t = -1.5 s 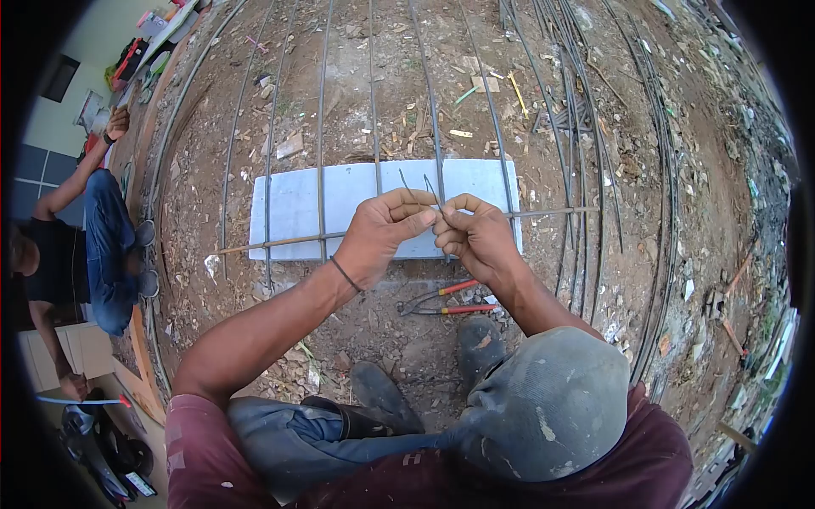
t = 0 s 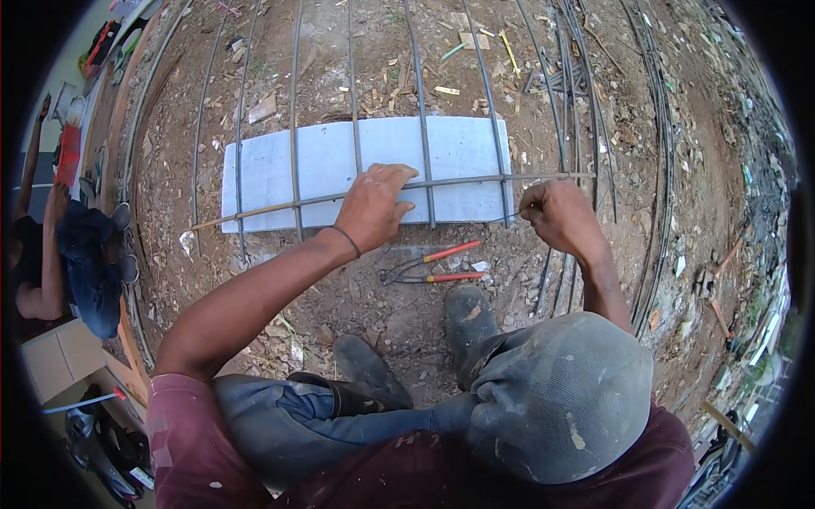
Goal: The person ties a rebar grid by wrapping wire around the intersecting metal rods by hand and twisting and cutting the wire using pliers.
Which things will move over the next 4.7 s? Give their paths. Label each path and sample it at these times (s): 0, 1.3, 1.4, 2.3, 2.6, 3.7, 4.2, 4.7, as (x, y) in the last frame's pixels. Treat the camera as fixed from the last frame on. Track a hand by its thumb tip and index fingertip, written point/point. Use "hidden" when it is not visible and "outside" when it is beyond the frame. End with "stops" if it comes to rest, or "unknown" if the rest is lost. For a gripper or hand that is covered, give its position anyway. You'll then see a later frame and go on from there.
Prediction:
thin tie wire: (514, 216) (460, 222) (457, 217) (447, 194) (446, 194) (445, 184) stops
left hand: (412, 199)/(415, 172) (436, 165)/(412, 174) (436, 164)/(416, 175) (430, 188)/(411, 181) (415, 182)/(413, 165) (426, 192)/(417, 190) (436, 164)/(427, 156) (426, 186)/(430, 182)
right hand: (533, 207)/(533, 207) (474, 229)/(470, 237) (470, 224)/(465, 231) (464, 203)/(456, 209) (464, 203)/(457, 210) (466, 192)/(466, 190) (457, 179)/(462, 183) (455, 181)/(459, 179)

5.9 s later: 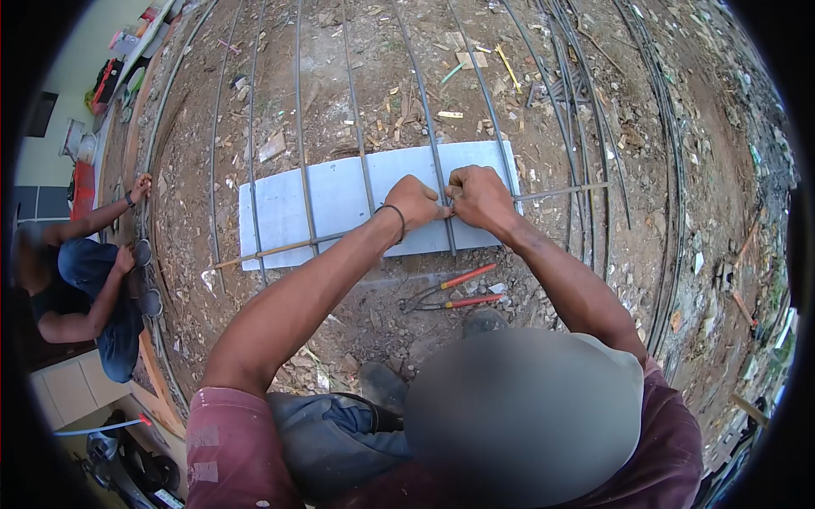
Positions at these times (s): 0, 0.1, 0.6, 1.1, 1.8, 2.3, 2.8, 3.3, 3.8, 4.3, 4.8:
thin tie wire: (447, 204) (447, 203) (447, 204) (452, 208) (453, 207) (454, 212) (453, 210) (370, 161) (403, 183) (453, 159) (439, 188)
left hand: (445, 211)/(429, 198) (444, 208)/(435, 200) (453, 194)/(446, 201) (453, 194)/(450, 195) (443, 202)/(426, 209) (431, 210)/(425, 207) (431, 224)/(440, 211) (443, 211)/(432, 203) (434, 200)/(432, 197) (451, 179)/(441, 177) (447, 141)/(442, 130)
right hand: (451, 190)/(459, 194) (453, 189)/(458, 192) (460, 193)/(464, 188) (475, 212)/(467, 200) (477, 210)/(472, 206) (468, 210)/(472, 212) (474, 210)/(480, 212) (414, 214)/(424, 212) (443, 217)/(441, 203) (451, 227)/(445, 216) (449, 216)/(450, 206)

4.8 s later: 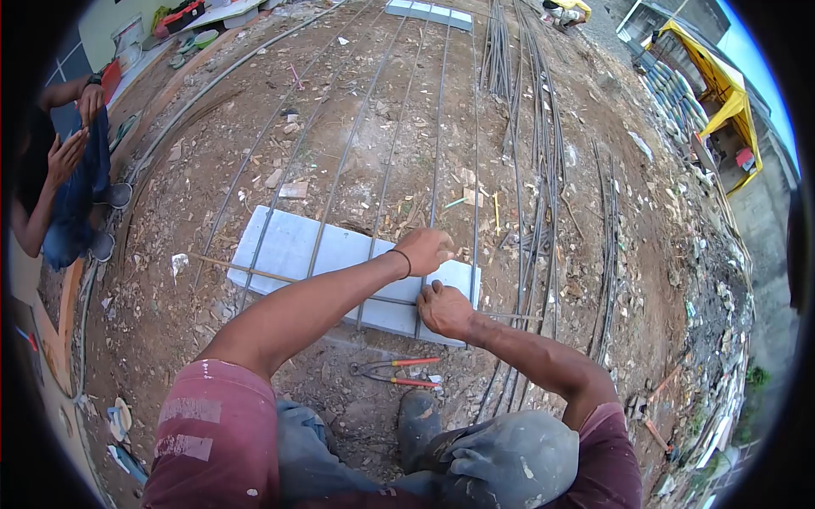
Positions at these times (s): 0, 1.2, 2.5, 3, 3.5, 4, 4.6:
red-handled pliers: (393, 372) (380, 375) (444, 282) (451, 295) (445, 297) (433, 296) (421, 291)
thin tie wire: (424, 285) (420, 304) (418, 303) (423, 305) (412, 307) (409, 309) (404, 310)
left hand: (450, 253)/(448, 244) (337, 233)/(334, 234) (314, 233)/(317, 231) (324, 233)/(324, 231) (320, 240)/(321, 239) (327, 238)/(328, 231) (337, 236)/(337, 228)
right hand: (426, 307)/(429, 300) (390, 378)/(396, 375) (450, 278)/(442, 261) (463, 294)/(468, 291) (468, 315)/(479, 303) (430, 285)/(456, 297) (429, 280)/(424, 267)

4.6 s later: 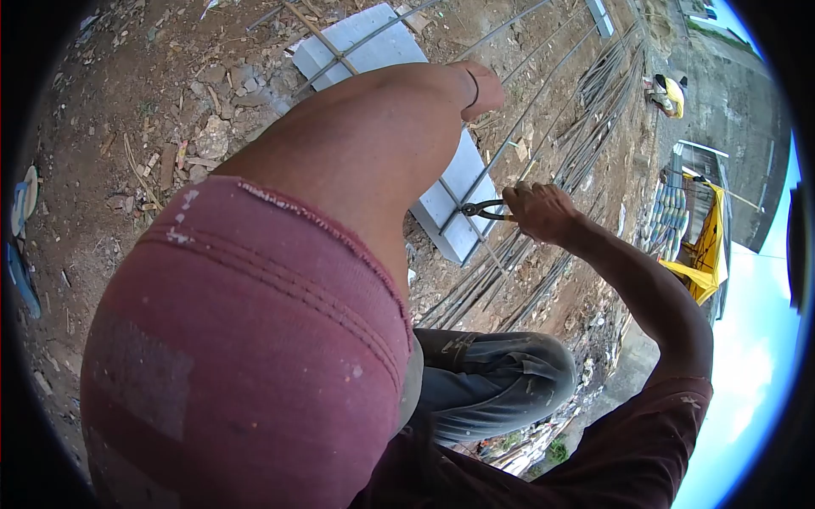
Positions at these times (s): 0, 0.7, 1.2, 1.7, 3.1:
red-handled pliers: (502, 210) (500, 209) (507, 222) (507, 228) (537, 273)
left hand: (472, 108)/(472, 99) (468, 100)/(464, 90) (474, 107)/(468, 92) (477, 114)/(471, 102) (536, 221)/(516, 228)
right hand: (516, 209)/(519, 195) (515, 207)/(516, 196) (512, 237)/(532, 238) (504, 228)/(516, 249) (542, 282)/(520, 258)

